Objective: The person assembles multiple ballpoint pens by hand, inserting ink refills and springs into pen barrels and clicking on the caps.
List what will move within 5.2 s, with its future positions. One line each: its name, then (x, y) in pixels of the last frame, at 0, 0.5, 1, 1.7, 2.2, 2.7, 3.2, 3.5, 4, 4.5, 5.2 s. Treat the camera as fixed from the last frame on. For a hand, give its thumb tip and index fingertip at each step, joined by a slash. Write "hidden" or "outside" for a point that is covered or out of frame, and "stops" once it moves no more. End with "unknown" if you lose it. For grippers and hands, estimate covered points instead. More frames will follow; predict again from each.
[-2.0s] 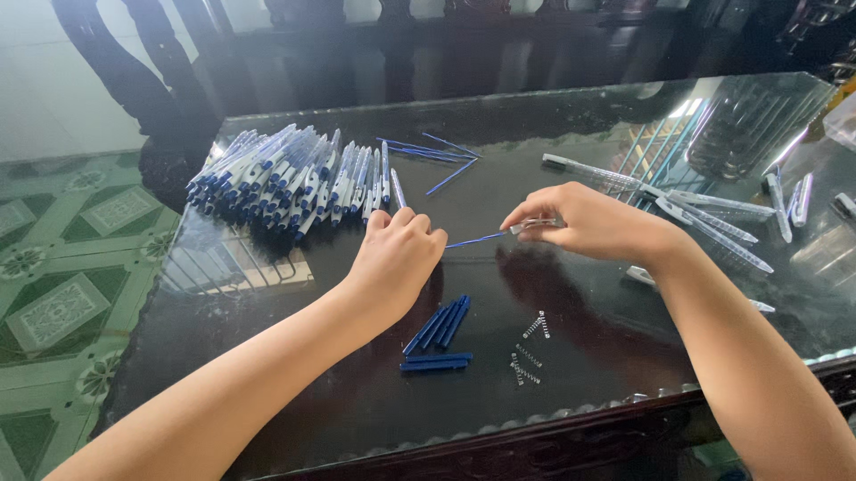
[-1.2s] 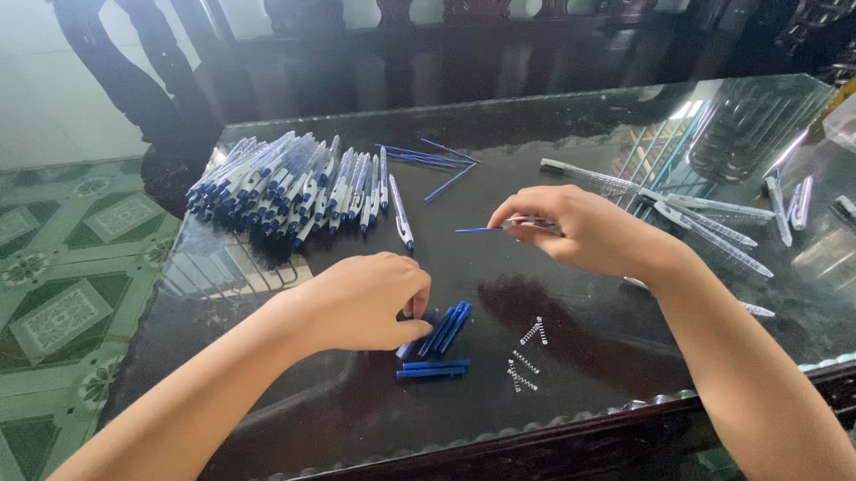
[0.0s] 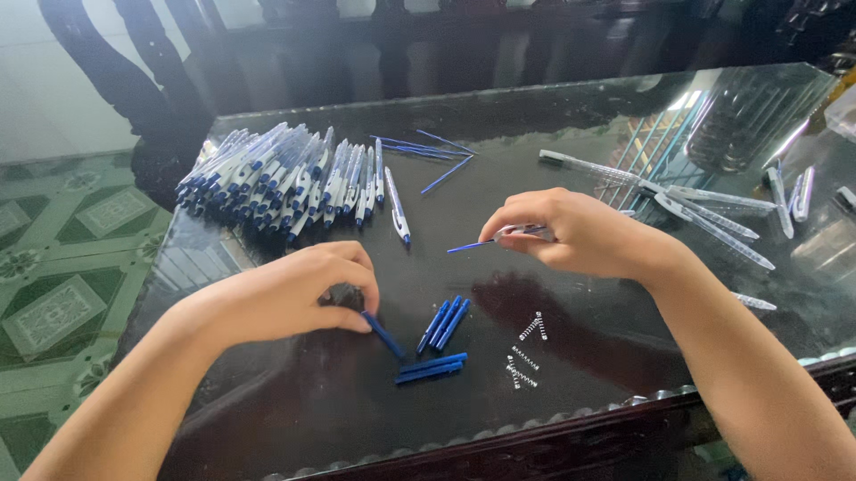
clear pen barrel with white clip: (532, 231) (533, 223) (534, 224) (534, 224) (495, 260) (497, 262) (475, 259) (284, 101) (263, 143) hidden hidden
blue plastic plunger tube: (384, 335) (415, 255) (420, 252) (426, 247) (435, 269) (427, 277) hidden hidden hidden hidden hidden
clear pen barrel with white clip: (738, 298) (738, 298) (738, 298) (738, 298) (738, 298) (738, 298) (738, 298) (738, 298) (738, 298) (694, 294) (616, 265)
left hand: (370, 328)/(383, 312) (384, 256)/(397, 254) (388, 257)/(403, 257) (389, 256)/(403, 259) (415, 271)/(428, 274) (422, 282)/(422, 276) (430, 277)/(431, 266) (247, 144)/(241, 152) (245, 173)/(231, 174) (297, 181)/(272, 168) (547, 350)/(529, 327)
right hand: (503, 239)/(480, 246) (503, 239)/(478, 244) (500, 236)/(473, 242) (503, 238)/(479, 241) (462, 270)/(450, 266) (454, 279)/(450, 276) (447, 275)/(432, 245) (536, 167)/(545, 101) (535, 174)/(534, 135) (641, 278)/(649, 251) (566, 267)/(562, 263)

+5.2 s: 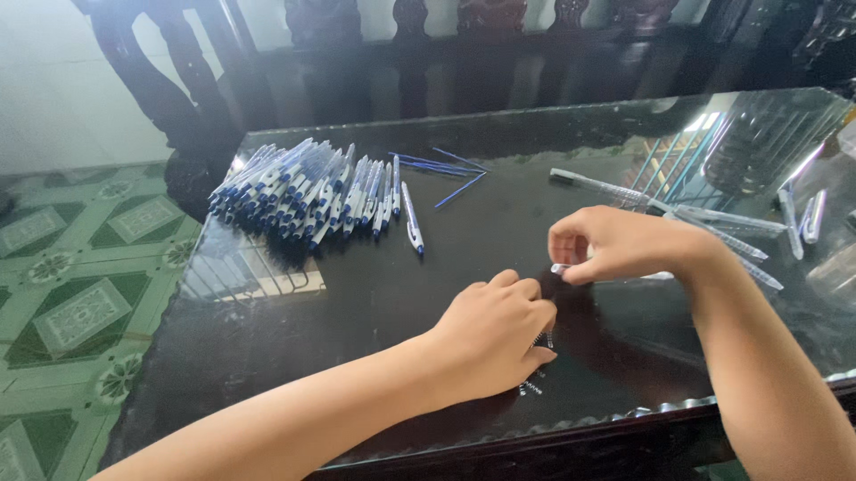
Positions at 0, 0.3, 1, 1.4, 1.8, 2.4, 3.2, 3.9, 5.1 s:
clear pen barrel with white clip: (609, 273) (589, 268) (547, 257) (542, 246) (558, 198) (549, 209) (522, 270) (570, 208) (555, 217)
thin blue ink refill: (460, 190) (460, 190) (460, 190) (460, 190) (460, 190) (460, 190) (468, 193) (460, 216) (499, 226)
blue plastic plunger tube: (441, 333) (441, 333) (441, 333) (441, 333) (441, 333) (441, 333) (441, 333) (441, 333) (454, 314)
left hand: (549, 357)/(532, 335) (518, 329)/(521, 330) (494, 268)/(499, 261) (492, 254)/(495, 244) (617, 447)/(623, 363) (610, 386)/(550, 364) (442, 201)/(436, 187) (390, 214)/(397, 227) (435, 327)/(425, 329)
right hand: (569, 279)/(566, 274) (559, 295)/(561, 292) (517, 273)/(527, 275) (505, 265)/(503, 260) (523, 201)/(516, 189) (519, 215)/(508, 203) (475, 285)/(463, 286) (526, 225)/(512, 212) (522, 232)/(502, 229)

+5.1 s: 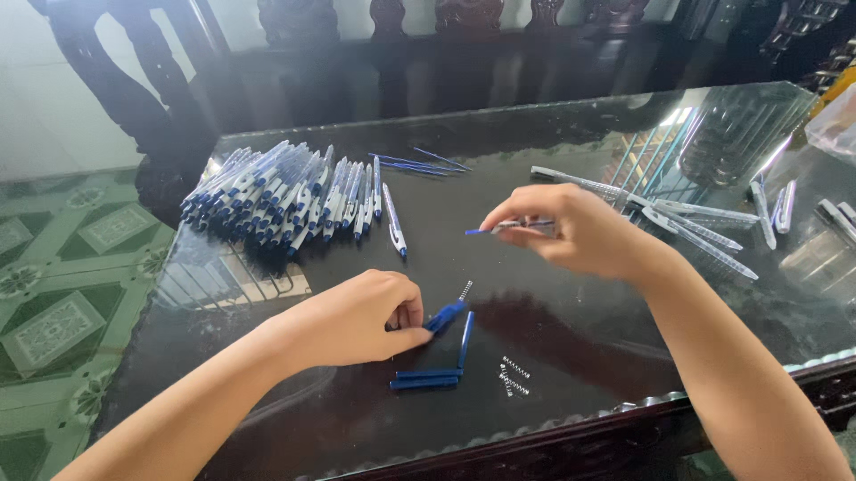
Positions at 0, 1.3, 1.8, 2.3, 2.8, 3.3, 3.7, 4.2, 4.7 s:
clear pen barrel with white clip: (532, 224) (522, 247) (491, 259) (480, 254) (485, 254) (482, 252) (480, 253) (477, 262) (286, 156)
thin blue ink refill: (479, 231) (473, 254) hidden hidden hidden hidden hidden hidden hidden
blue plastic plunger tube: (437, 321) (444, 260) (433, 260) (417, 258) (421, 262) (416, 258) (417, 261) hidden hidden
left hand: (418, 336)/(408, 339) (414, 270)/(412, 266) (421, 269)/(421, 269) (421, 269)/(395, 265) (429, 275)/(416, 269) (420, 256)/(392, 271) (425, 267)/(397, 269) (439, 275)/(430, 268) (269, 179)/(253, 174)
right hand: (502, 236)/(482, 234) (484, 259)/(463, 260) (468, 263)/(456, 258) (479, 263)/(445, 231) (480, 264)/(449, 228) (478, 263)/(447, 229) (476, 265)/(448, 234) (462, 274)/(432, 241) (490, 224)/(483, 171)

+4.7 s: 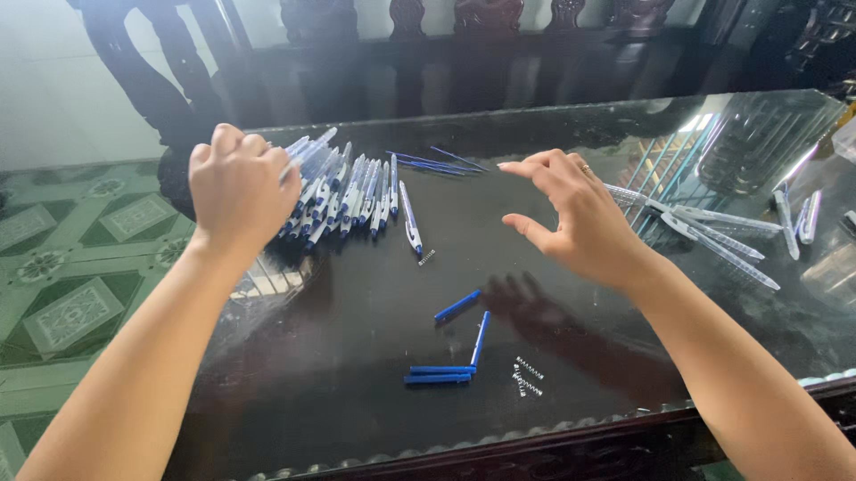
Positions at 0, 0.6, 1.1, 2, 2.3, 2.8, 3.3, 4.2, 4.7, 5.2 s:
clear pen barrel with white clip: (618, 192) (618, 192) (601, 189) (526, 188) (506, 226) (479, 323) (491, 284) (488, 227) (510, 217) (492, 241)
small metal spring: (530, 367) (530, 367) (530, 367) (530, 367) (530, 367) (515, 358) (498, 323) (467, 261) (449, 225) hidden
left hand: (291, 172)/(276, 168) (339, 204)/(324, 188) (364, 208)/(325, 189) (451, 288)/(451, 277) (463, 311)/(456, 302) (448, 303)/(442, 300) (451, 290)/(448, 292) (453, 274)/(452, 274) (422, 235)/(423, 252) (435, 244)/(425, 260)
right hand: (508, 222)/(502, 170) (510, 213)/(503, 178) (625, 210)/(621, 183) (551, 199)/(542, 198) (517, 270)/(515, 265) (509, 364)/(494, 346) (519, 295)/(526, 291) (471, 266)/(474, 255) (504, 227)/(490, 209) (489, 250)/(470, 233)

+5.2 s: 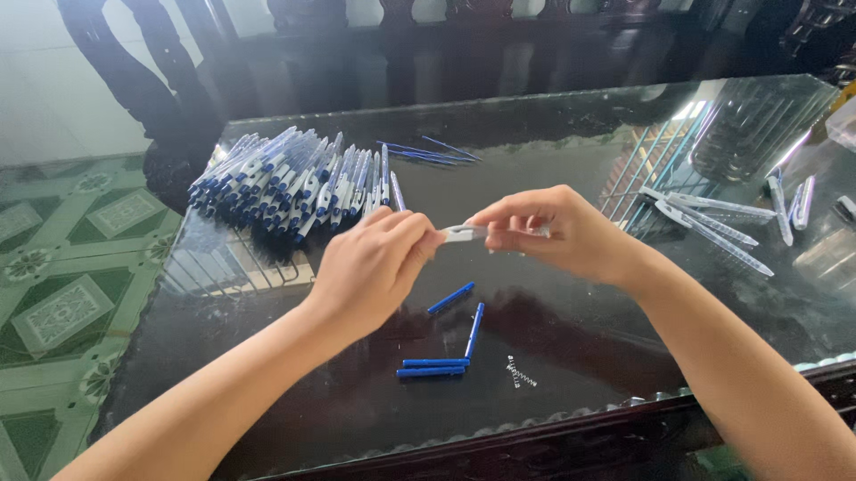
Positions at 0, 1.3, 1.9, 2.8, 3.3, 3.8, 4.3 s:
clear pen barrel with white clip: (498, 232) (487, 187) (511, 212) (477, 245) (536, 231) (545, 234) (545, 233)
thin blue ink refill: (451, 147) (441, 206) (445, 220) (444, 247) (484, 237) (488, 251) (485, 245)
blue plastic plunger tube: (451, 297) (451, 297) (451, 297) (451, 297) (454, 299) (445, 267) (448, 253)
left hand: (434, 236)/(423, 253) (407, 234)/(398, 211) (401, 225)/(384, 242) (429, 249)/(414, 249) (451, 304)/(431, 268) (427, 272)/(420, 273) (429, 259)/(422, 256)
right hand: (490, 242)/(470, 225) (470, 206)/(477, 207) (482, 214)/(454, 203) (473, 249)/(434, 238) (537, 231)/(494, 236) (529, 243)/(496, 245) (529, 237)/(489, 236)

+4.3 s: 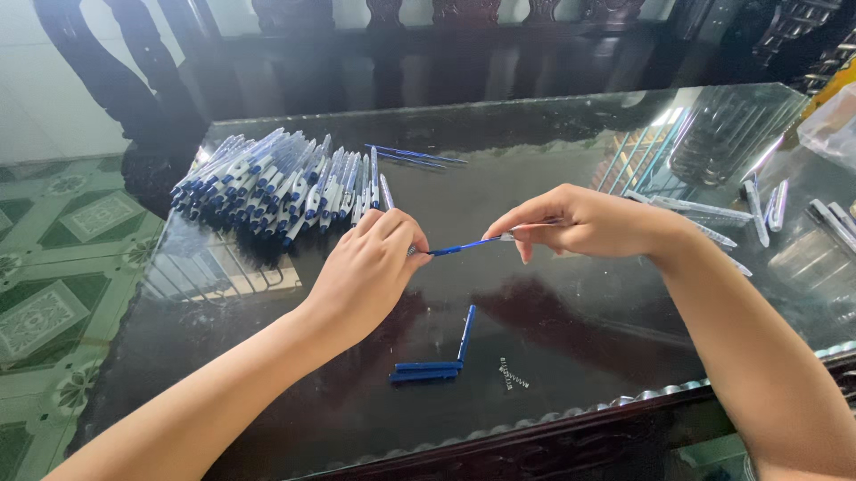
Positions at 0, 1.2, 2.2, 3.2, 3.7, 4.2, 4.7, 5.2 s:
clear pen barrel with white clip: (538, 231) (484, 240) (366, 163) hidden hidden hidden hidden hidden
clear pen barrel with white clip: (700, 244) (700, 244) (700, 244) (700, 244) (685, 222) (626, 164) (575, 205) (495, 263)
tangled pair of metal springs: (511, 375) (511, 375) (511, 375) (511, 375) (511, 375) (516, 382) (495, 310) (455, 286)
left hand: (423, 259)/(416, 255) (428, 261)/(425, 259) (329, 195)/(321, 192) (340, 190)/(310, 182) (434, 278)/(430, 271) (502, 366)/(489, 370) (481, 323)/(468, 332) (441, 295)/(442, 291)
right hand: (522, 236)/(483, 235) (463, 249)/(462, 241) (498, 200)/(495, 139) (624, 168)/(630, 153) (642, 202)/(648, 194) (579, 170)/(573, 183) (534, 215)/(530, 219) (462, 280)/(452, 275)

